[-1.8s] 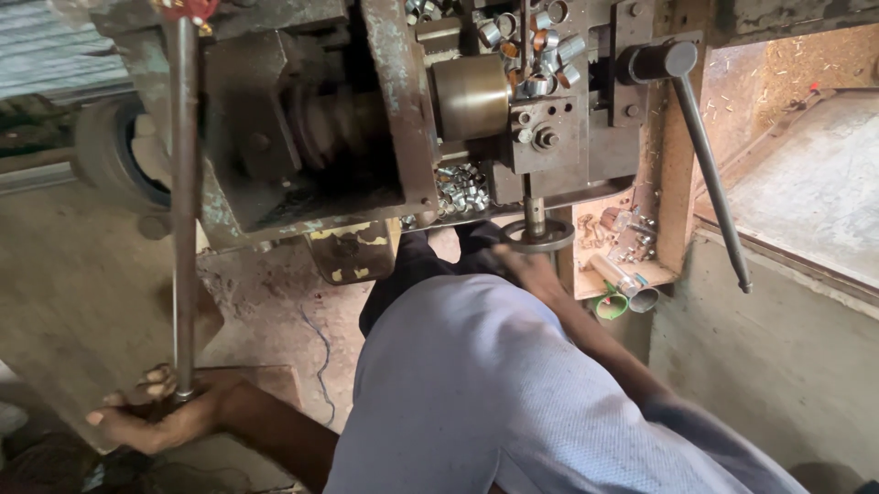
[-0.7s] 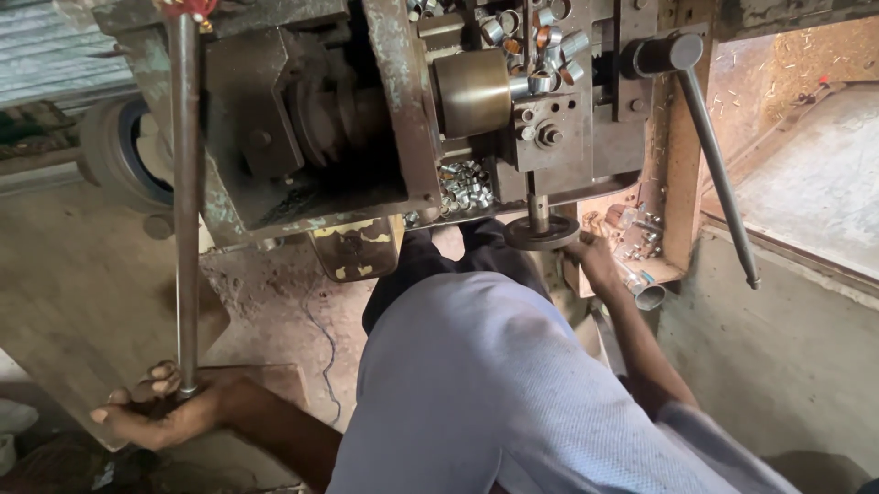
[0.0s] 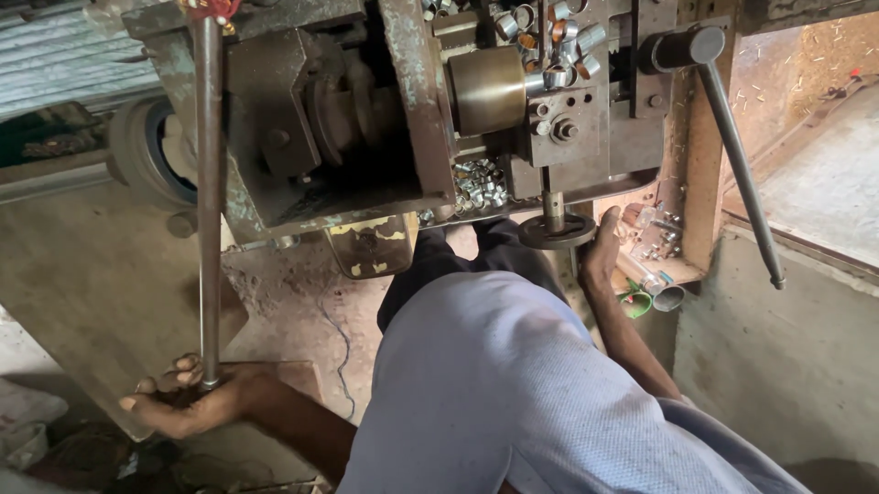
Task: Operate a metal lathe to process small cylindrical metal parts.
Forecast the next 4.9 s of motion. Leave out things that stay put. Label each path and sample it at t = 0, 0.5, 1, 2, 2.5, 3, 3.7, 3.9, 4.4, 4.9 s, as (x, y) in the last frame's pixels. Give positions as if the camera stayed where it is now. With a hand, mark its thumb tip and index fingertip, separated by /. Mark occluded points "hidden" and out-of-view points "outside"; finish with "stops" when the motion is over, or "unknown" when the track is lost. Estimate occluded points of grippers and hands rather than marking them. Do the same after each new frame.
right hand: (618, 212)/(578, 218) (592, 222)/(568, 247) (552, 262)/(538, 267) (534, 251)/(529, 262) (614, 212)/(576, 217) (515, 246)/(515, 247) (547, 239)/(537, 232) (523, 259)/(514, 249) (585, 233)/(551, 253) (614, 211)/(573, 215)

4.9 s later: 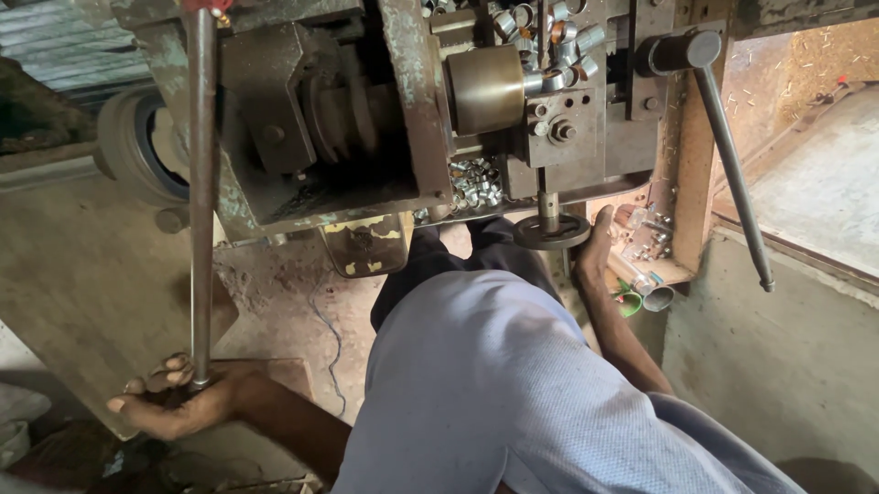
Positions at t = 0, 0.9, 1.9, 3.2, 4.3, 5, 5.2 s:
long steel lever with knob end: (202, 199) (200, 201) (201, 197) (222, 218) (264, 226) (270, 209) (280, 215)
round metal handwheel: (551, 231) (547, 232) (550, 229) (529, 226) (552, 264) stops
left hand: (163, 373)/(120, 402) (170, 379)/(124, 403) (163, 376)/(119, 397) (276, 406)/(220, 382) (181, 426)/(193, 369) (341, 341)/(323, 333) (338, 340)/(316, 330)
right hand: (612, 211)/(571, 214) (528, 260)/(520, 256) (542, 235)/(536, 229) (557, 261)/(568, 256) (605, 82)/outside (564, 47)/(547, 2) (588, 56)/(571, 1)

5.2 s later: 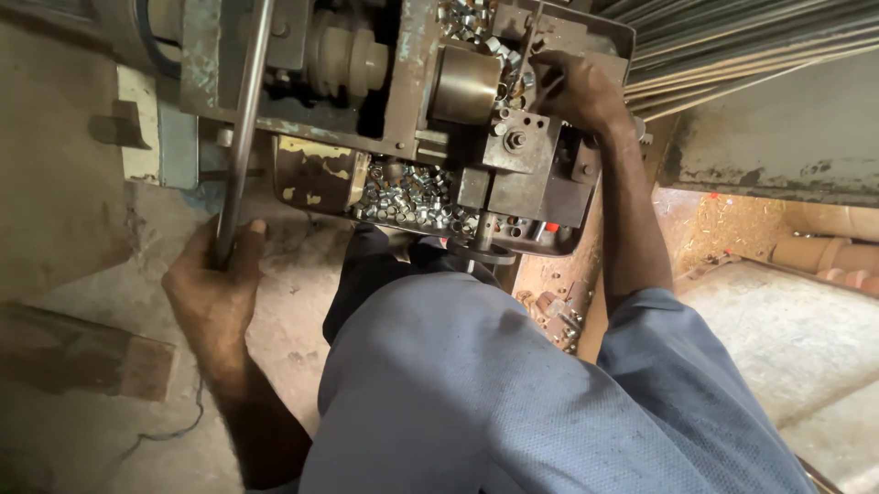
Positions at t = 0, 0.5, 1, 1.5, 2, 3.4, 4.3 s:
long steel lever with knob end: (244, 123) (252, 119) (247, 115) (241, 119) (241, 133) (189, 112) (149, 66)
dark feed lever with round hub: (627, 165) (627, 165) (627, 165) (627, 165) (627, 165) (593, 171) (576, 156)
bunch of small shiny metal rings: (514, 77) (515, 68) (506, 52) hidden hidden hidden hidden
left hand: (256, 226)/(235, 219) (261, 228)/(232, 216) (256, 224)/(230, 222) (247, 223)/(223, 211) (251, 233)/(228, 234) (223, 260)/(210, 232) (184, 266)/(186, 238)
right hand: (540, 106)/(536, 64) (532, 89)/(533, 62) (524, 77)/(508, 58) (505, 70)/(496, 60) (515, 55)/(511, 55) (578, 166)/(594, 193) (566, 156)/(585, 186)

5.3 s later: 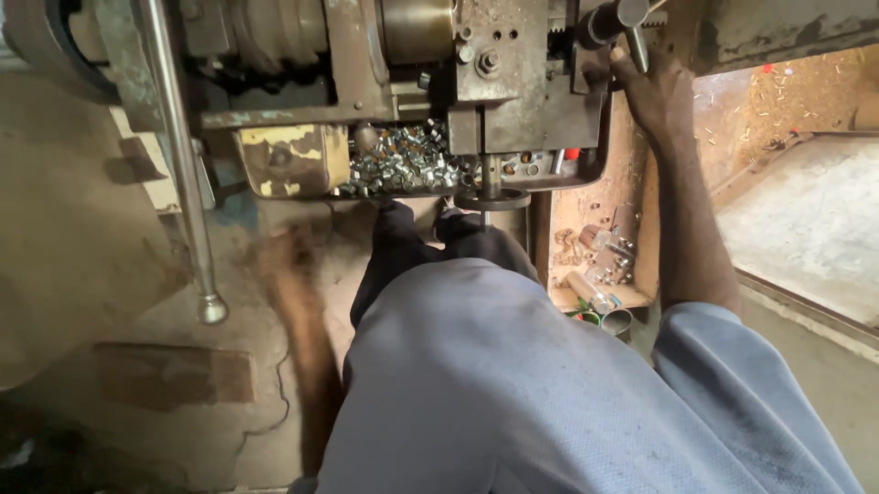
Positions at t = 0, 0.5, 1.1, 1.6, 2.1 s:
dark feed lever with round hub: (639, 52) (635, 46) (630, 68) (630, 84) (636, 70)
left hand: (279, 244)/(282, 233) (412, 144)/(418, 106) (369, 115)/(381, 64) (432, 16)/outside (428, 67)/(421, 44)
right hand: (616, 56)/(628, 62) (611, 45)/(634, 59) (603, 64)/(632, 73) (602, 79)/(632, 92) (611, 72)/(635, 67)

